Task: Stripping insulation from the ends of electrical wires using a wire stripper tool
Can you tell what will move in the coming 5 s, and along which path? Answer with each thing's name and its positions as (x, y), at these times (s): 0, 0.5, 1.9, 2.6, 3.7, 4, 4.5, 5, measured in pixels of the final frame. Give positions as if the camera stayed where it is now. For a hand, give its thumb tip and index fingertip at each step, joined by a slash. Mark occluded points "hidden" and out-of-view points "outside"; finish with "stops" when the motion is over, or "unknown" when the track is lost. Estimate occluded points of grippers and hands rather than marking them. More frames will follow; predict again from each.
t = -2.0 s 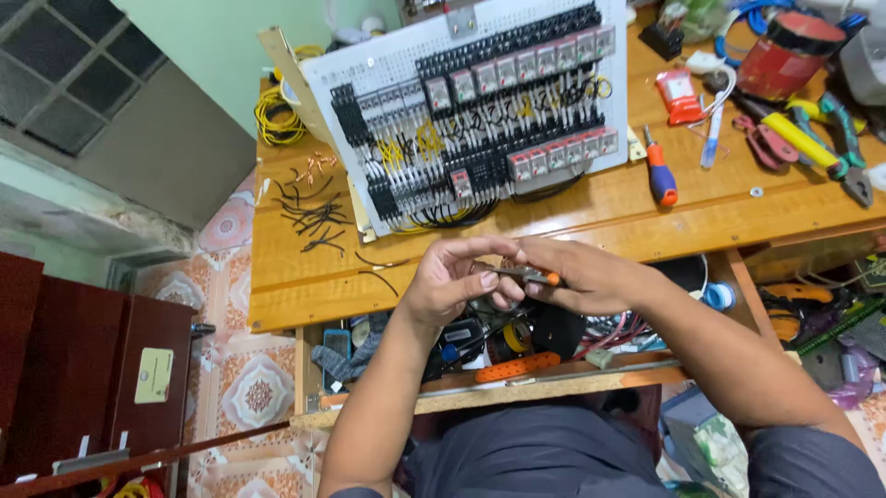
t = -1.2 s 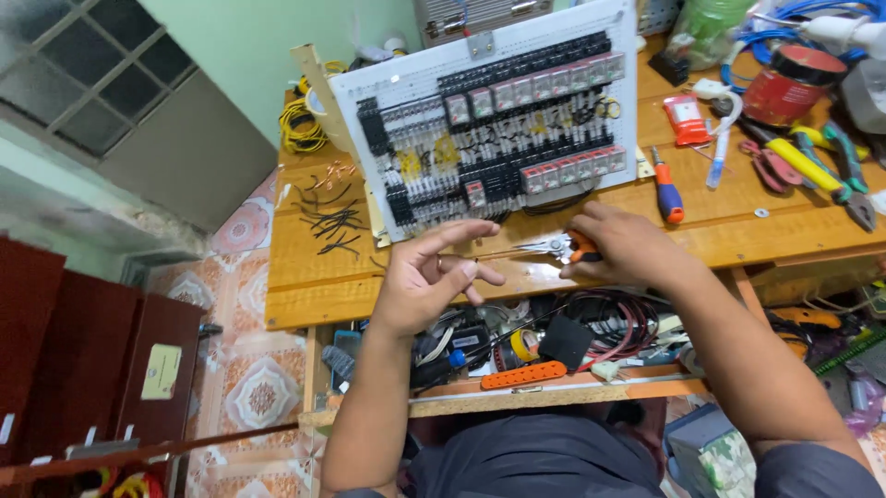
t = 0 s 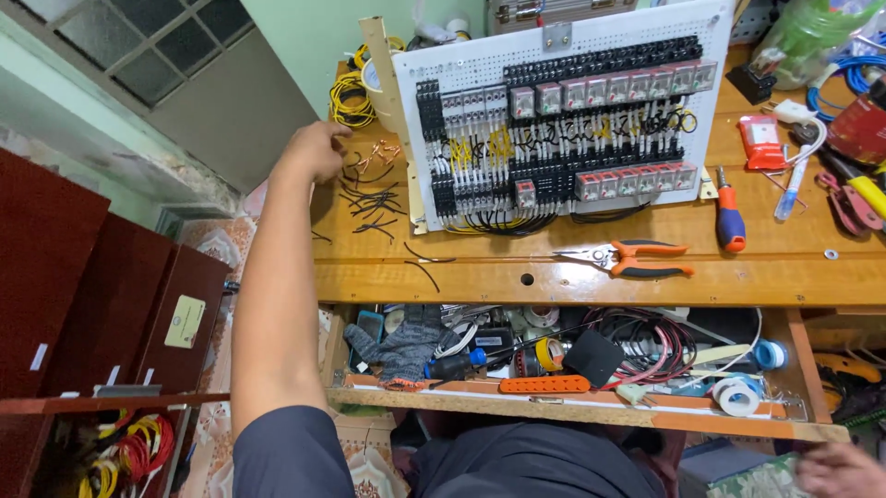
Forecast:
short black insulated wire: hidden hidden (367, 198) (521, 283) (542, 316) (536, 312) (533, 328) (459, 267)
left hand: (339, 170)/(353, 134) (350, 177)/(352, 175) (375, 207)/(369, 159) (499, 275)/(494, 233) (537, 316)/(519, 325) (532, 317)/(509, 317) (520, 329)/(495, 334) (466, 264)/(451, 269)
right hand: (835, 458)/(809, 444) (700, 413)/(709, 380) (725, 461)/(708, 410) (535, 291)/(546, 288) (554, 322)/(589, 337) (551, 316)/(572, 329) (565, 341)/(594, 359) (578, 271)/(589, 283)

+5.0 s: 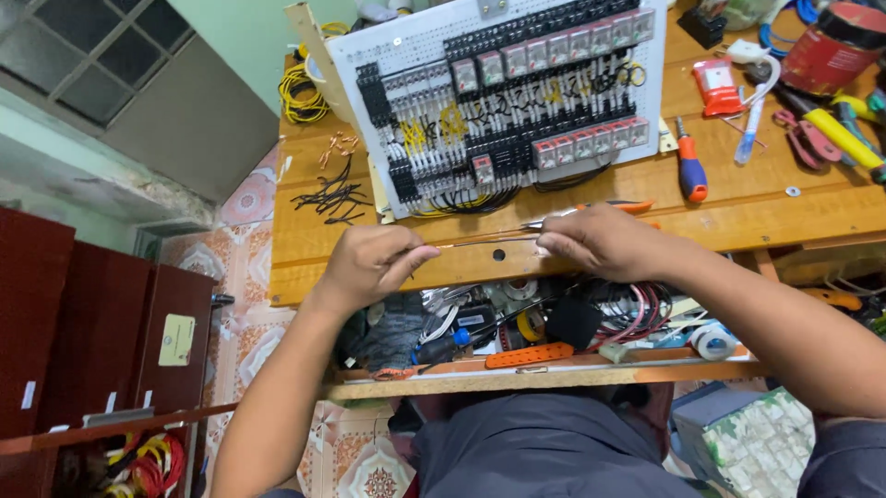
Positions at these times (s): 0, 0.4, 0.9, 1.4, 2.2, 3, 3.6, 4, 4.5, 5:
short black insulated wire: (426, 252) (261, 241) (301, 251) (432, 286) (483, 294) (486, 308) (475, 308) (483, 320) (479, 307) (471, 278)
left hand: (432, 248)/(418, 255) (255, 247)/(262, 254) (272, 283)/(274, 291) (431, 280)/(427, 282) (474, 283)/(470, 292) (474, 302)/(471, 305) (462, 306)/(462, 315) (468, 312)/(464, 317) (461, 299)/(463, 307) (459, 263)/(460, 272)
right hand: (546, 241)/(558, 252) (445, 262)/(470, 255) (345, 222)/(351, 216) (442, 290)/(456, 288) (496, 298)/(537, 316) (500, 308)/(531, 324) (504, 303)/(515, 317) (500, 320)/(515, 340) (508, 307)/(518, 330) (507, 268)/(508, 306)

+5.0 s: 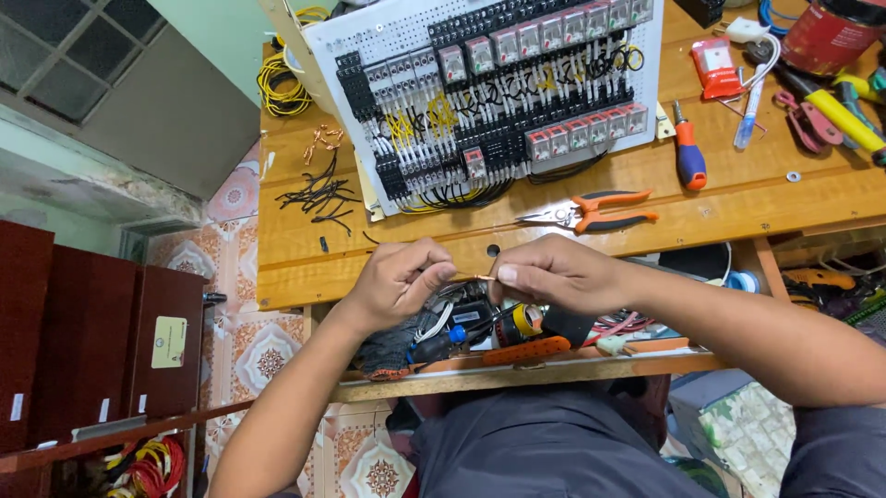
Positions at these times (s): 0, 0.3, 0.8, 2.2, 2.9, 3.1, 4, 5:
short black insulated wire: (465, 278) (461, 258) (469, 250) (480, 248) (487, 248) (486, 256) (473, 260) (466, 307)
left hand: (453, 263)/(454, 272) (452, 249)/(453, 257) (463, 240)/(464, 247) (474, 247)/(470, 255) (480, 250)/(476, 258) (483, 257)/(478, 267) (466, 260)/(462, 269) (465, 301)/(462, 317)
right hand: (503, 268)/(504, 307) (505, 270)/(490, 256) (491, 266)/(493, 263) (508, 244)/(505, 244) (512, 240)/(507, 243) (509, 244)/(503, 250) (500, 253)/(503, 262) (516, 277)/(531, 288)

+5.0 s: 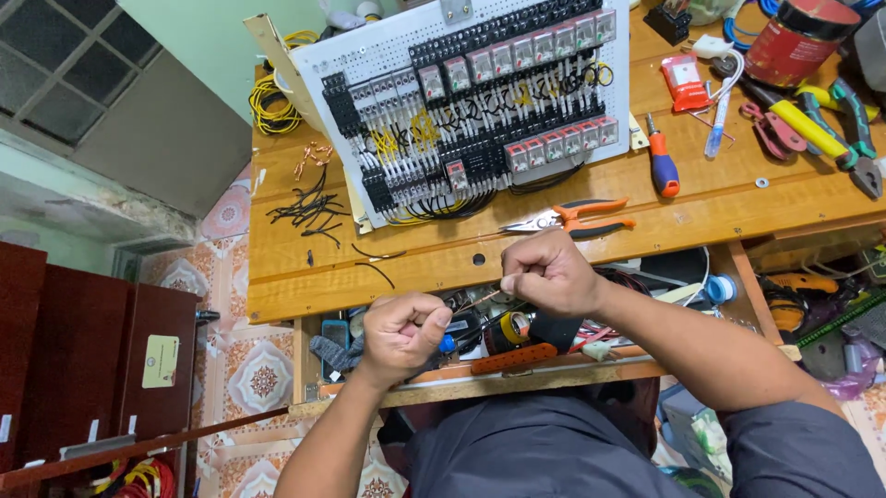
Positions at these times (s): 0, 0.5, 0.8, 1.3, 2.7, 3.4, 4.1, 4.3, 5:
short black insulated wire: (450, 313) (437, 313) (428, 315) (384, 266) (463, 225) (454, 245) (319, 198) (323, 184) hidden
bare copper wire strands: (482, 299) (488, 288) (496, 282) (548, 188) (526, 188) (557, 186) (567, 175) (562, 184) (534, 213)
left hand: (447, 306)/(446, 322) (431, 311)/(429, 327) (424, 314)/(422, 329) (374, 248)/(382, 259) (466, 216)/(478, 227) (446, 212)/(454, 204) (320, 204)/(312, 199) (327, 207)/(315, 195) (496, 229)/(489, 221)
right hand: (497, 282)/(512, 292) (512, 266)/(531, 279) (522, 257)/(540, 269) (574, 184)/(584, 200) (540, 183)/(541, 178) (588, 159)/(590, 154) (592, 168)/(594, 163) (592, 166)/(594, 166) (565, 191)/(567, 185)

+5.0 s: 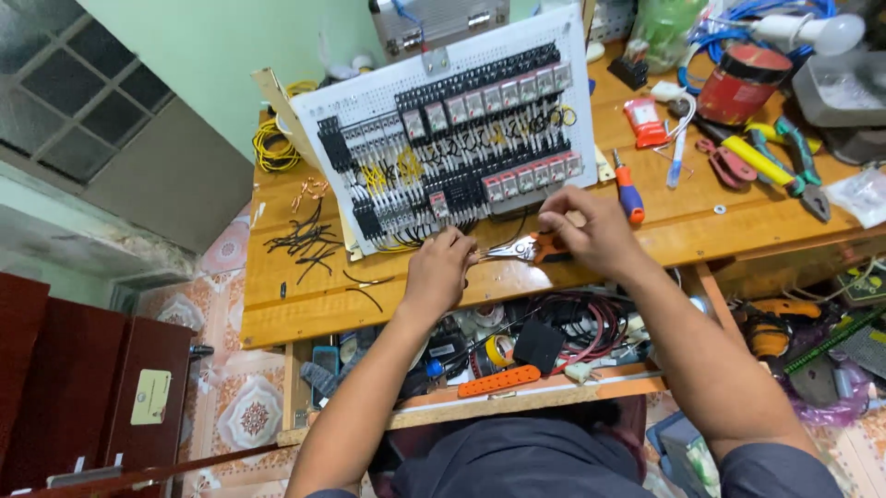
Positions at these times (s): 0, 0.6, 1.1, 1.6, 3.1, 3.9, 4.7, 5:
bare copper wire strands: (509, 238) (493, 246) (490, 260) (486, 261) (486, 263) (469, 266) stops
left hand: (478, 254)/(472, 247) (467, 256)/(458, 257) (479, 266)/(475, 270) (485, 261)/(469, 281) (484, 255)/(468, 282) (468, 256)/(445, 286) (436, 250)/(447, 274) (428, 251)/(438, 277)
right hand: (537, 218)/(539, 212) (522, 232)/(525, 232) (503, 257)/(510, 255) (496, 267)/(497, 263) (491, 269)/(489, 278) (479, 273)/(476, 287) stops

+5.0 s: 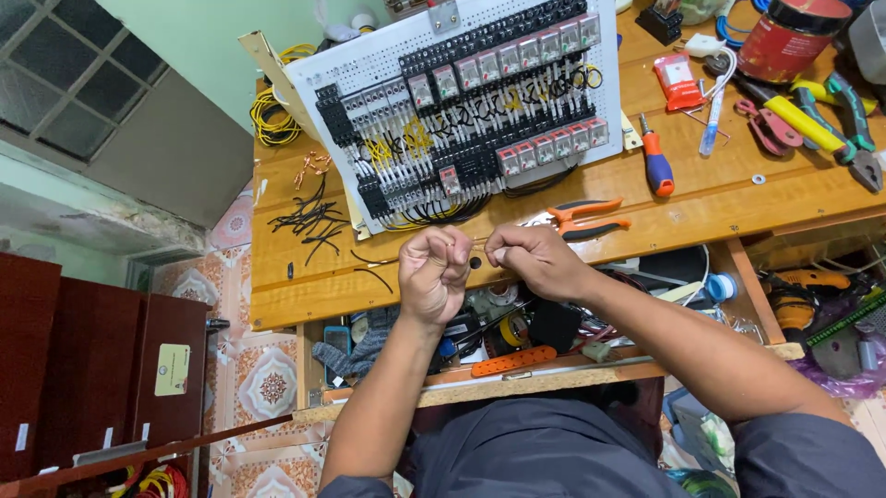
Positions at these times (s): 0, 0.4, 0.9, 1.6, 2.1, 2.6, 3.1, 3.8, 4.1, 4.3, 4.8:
bare copper wire strands: (480, 242) (485, 245) (484, 238) (477, 231) (501, 232) (475, 263) (463, 269) (468, 217) (463, 223) (465, 223) (449, 226)
left hand: (438, 232)/(448, 259) (440, 240)/(455, 264) (453, 244)/(460, 271) (403, 214)/(420, 233) (459, 218)/(468, 244) (449, 257)/(445, 281) (440, 267)/(434, 288) (399, 218)/(417, 239) (407, 222)/(424, 241) (411, 222)/(427, 240) (396, 217)/(415, 237)
right hand: (497, 252)/(490, 264) (495, 254)/(492, 269) (502, 255)/(503, 268) (522, 224)/(520, 241) (549, 194)/(541, 217) (517, 239)/(529, 259) (493, 263)/(516, 275) (558, 184)/(560, 205) (591, 207)/(588, 174) (631, 182)/(613, 149) (535, 205)/(521, 193)

